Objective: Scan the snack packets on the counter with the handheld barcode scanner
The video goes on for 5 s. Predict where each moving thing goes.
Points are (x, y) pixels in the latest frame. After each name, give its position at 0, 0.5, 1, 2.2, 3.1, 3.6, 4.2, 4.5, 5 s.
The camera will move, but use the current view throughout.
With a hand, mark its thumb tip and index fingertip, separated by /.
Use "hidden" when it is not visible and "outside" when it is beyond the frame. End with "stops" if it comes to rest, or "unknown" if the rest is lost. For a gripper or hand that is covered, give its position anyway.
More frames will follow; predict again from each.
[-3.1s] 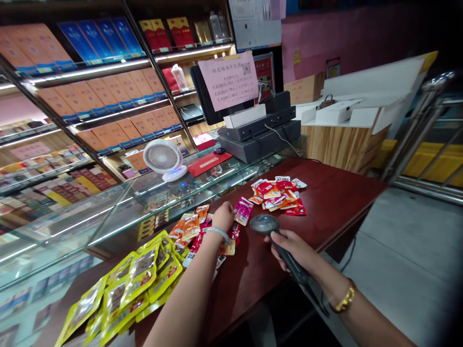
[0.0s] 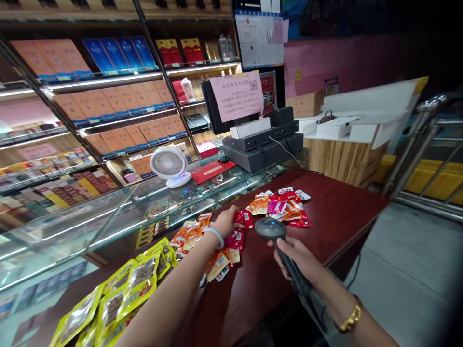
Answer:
handheld barcode scanner: (283, 248) (284, 251) (286, 253) (294, 251) (287, 252) (287, 245) (291, 257) (295, 260) (292, 261)
orange snack packet: (216, 264) (216, 264) (252, 308) (244, 282) stops
red snack packet: (244, 219) (236, 213) (218, 216) (218, 216) (218, 216) hidden hidden hidden hidden
orange snack packet: (259, 203) (259, 203) (259, 203) hidden (238, 227) (238, 227) (238, 227) hidden hidden
orange snack packet: hidden hidden hidden hidden (251, 203) (251, 210) (227, 237) hidden hidden
magenta snack packet: (276, 206) (276, 206) (276, 206) (276, 206) (276, 206) (276, 206) (276, 206) (263, 212) (255, 215)
left hand: (242, 226)/(239, 212) (233, 219)/(231, 207) (265, 284)/(262, 245) unknown
right hand: (277, 238)/(272, 246) (276, 242)/(272, 248) (279, 244)/(275, 252) (286, 241)/(281, 248) (281, 245)/(278, 252) (280, 237)/(275, 243) (282, 249)/(278, 255) (288, 252)/(282, 258) (284, 253)/(279, 259)

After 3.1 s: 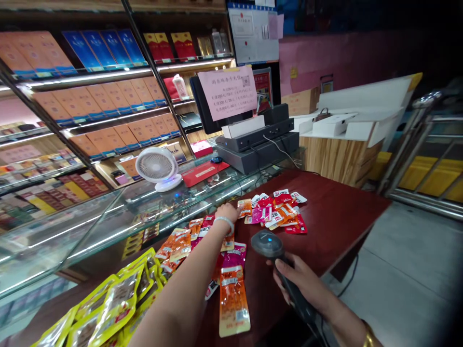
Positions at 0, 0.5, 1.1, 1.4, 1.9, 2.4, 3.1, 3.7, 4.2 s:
handheld barcode scanner: (282, 267) (282, 259) (286, 274) (291, 277) (288, 280) (280, 291) (300, 280) (289, 287) (286, 297)
orange snack packet: (245, 207) (244, 216) (217, 248) hidden hidden hidden hidden hidden hidden
magenta snack packet: (256, 215) (256, 215) (256, 215) (254, 224) (244, 229) (210, 252) (210, 252) hidden hidden
red snack packet: hidden hidden hidden hidden hidden (252, 214) (258, 205) (230, 229) (217, 244)
left hand: (244, 207)/(231, 210) (242, 225)/(235, 215) (219, 237)/(212, 230) (252, 219)/(251, 212) (250, 223)/(241, 220) (224, 236)/(216, 228) (259, 213)/(245, 203) (230, 234)/(223, 222) (208, 236)/(200, 223)
right hand: (275, 260)/(272, 265) (274, 251)/(269, 256) (277, 266)/(272, 270) (282, 269)/(277, 273) (278, 271)/(273, 275) (271, 284)/(269, 287) (292, 272)/(285, 275) (281, 277)/(272, 278) (278, 288)/(274, 291)

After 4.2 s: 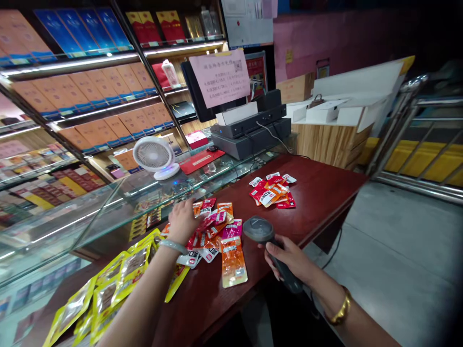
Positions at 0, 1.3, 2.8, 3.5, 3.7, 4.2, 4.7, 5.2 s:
handheld barcode scanner: (273, 251) (276, 242) (284, 250) (291, 243) (298, 236) (288, 232) (288, 236) (293, 237)
red snack packet: (263, 196) (238, 211) hidden hidden hidden hidden hidden hidden
orange snack packet: hidden (265, 198) (252, 204) (226, 207) (226, 207) hidden hidden hidden
orange snack packet: hidden hidden (271, 189) (267, 192) (265, 193) (246, 208) (226, 205) (226, 205)
left hand: (207, 213)/(198, 203) (229, 202)/(230, 205) (245, 203)/(245, 206) (266, 201)/(254, 195) (262, 203)/(253, 196) (240, 220)/(234, 206) (268, 189)/(259, 190) (259, 188)/(258, 190)
right hand: (265, 243)/(263, 249) (269, 235)/(263, 238) (277, 242)/(272, 247) (285, 234)/(279, 239) (291, 228)/(284, 232) (281, 225)/(275, 230) (281, 229)/(278, 234) (287, 228)/(283, 234)

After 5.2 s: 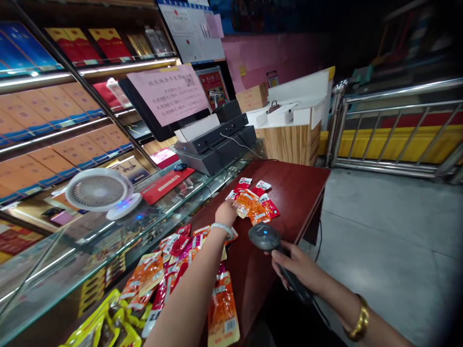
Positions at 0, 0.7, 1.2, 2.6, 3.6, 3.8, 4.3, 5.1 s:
handheld barcode scanner: (279, 257) (263, 271) (284, 264) (276, 265) (274, 268) (270, 270) (278, 260) (272, 259)
orange snack packet: (245, 203) (217, 234) (209, 242) hidden hidden hidden hidden hidden
orange snack packet: hidden (243, 210) (248, 208) (230, 235) (234, 267) stops
orange snack packet: (258, 214) (258, 214) (258, 214) (258, 214) (220, 238) (214, 240) stops
red snack packet: hidden (236, 198) (236, 198) (236, 198) (236, 198) (236, 198) (238, 195) (220, 221)
left hand: (237, 204)/(237, 206) (208, 226)/(208, 230) (247, 208)/(239, 209) (234, 214)/(225, 219) (211, 246)/(209, 234) (214, 219)/(210, 213) (240, 200)/(228, 193) (217, 226)/(210, 219)
right hand: (270, 250)/(269, 255) (254, 266)/(255, 271) (275, 258)/(274, 262) (269, 259)/(265, 263) (265, 263)/(262, 266) (263, 269)/(261, 271) (271, 258)/(267, 259) (264, 255)/(262, 257)

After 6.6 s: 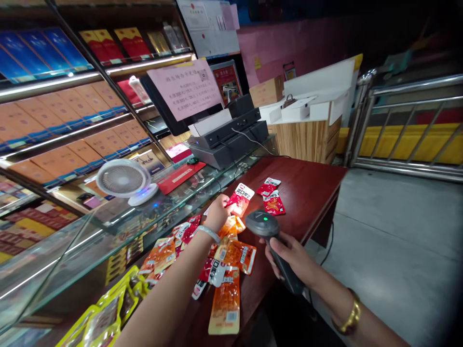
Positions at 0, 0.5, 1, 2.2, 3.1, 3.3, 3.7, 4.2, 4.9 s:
handheld barcode scanner: (276, 246) (283, 248) (300, 230) (314, 257) (282, 288) (274, 288) (276, 285) (279, 289) (315, 279)
red snack packet: (239, 200) (234, 220) (234, 220) hidden hidden hidden hidden hidden hidden
red snack packet: (268, 187) (268, 187) (267, 181) (230, 208) hidden hidden hidden hidden hidden
red snack packet with white label: (274, 203) (274, 203) (274, 203) (276, 204) (227, 242) (217, 247) (216, 243) (235, 239) (270, 205)
left hand: (233, 205)/(230, 202) (240, 199)/(234, 199) (264, 187)/(257, 187) (278, 204)/(266, 192) (211, 255)/(221, 251) (206, 258)/(212, 251) (209, 256)/(211, 237) (222, 258)/(217, 234) (246, 244)/(247, 227)
right hand: (270, 239)/(265, 244) (274, 242)/(270, 246) (292, 222)/(289, 229) (306, 251)/(299, 255) (276, 277)/(269, 285) (268, 276)/(262, 284) (272, 278)/(261, 277) (278, 283)/(264, 279) (311, 271)/(293, 265)

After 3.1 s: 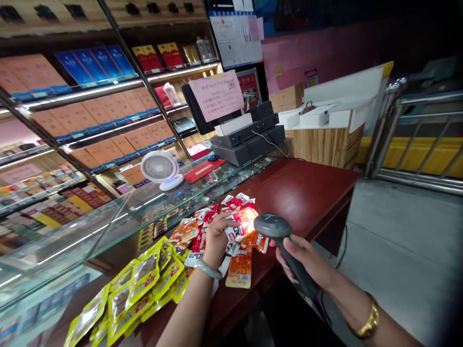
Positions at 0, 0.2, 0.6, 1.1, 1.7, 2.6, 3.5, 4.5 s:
handheld barcode scanner: (288, 249) (281, 249) (282, 253) (285, 251) (316, 250) (286, 261) (309, 234) (308, 242)
red snack packet with white label: (242, 222) (233, 227) (232, 225) (247, 224) (281, 200) stops
orange snack packet: hidden hidden hidden hidden (248, 237) (243, 217) (273, 193) (273, 193)
left hand: (231, 227)/(238, 225) (226, 230)/(231, 225) (228, 230)/(229, 216) (238, 232)/(234, 214) (259, 225)/(260, 213) (242, 213)/(242, 217) (251, 197)/(243, 196) (239, 198)/(230, 197)
right hand: (284, 239)/(278, 249) (277, 238)/(271, 249) (280, 245)/(270, 248) (285, 245)/(273, 247) (313, 242)/(299, 241) (284, 257)/(276, 259) (304, 226)/(295, 231) (303, 236)/(294, 240)

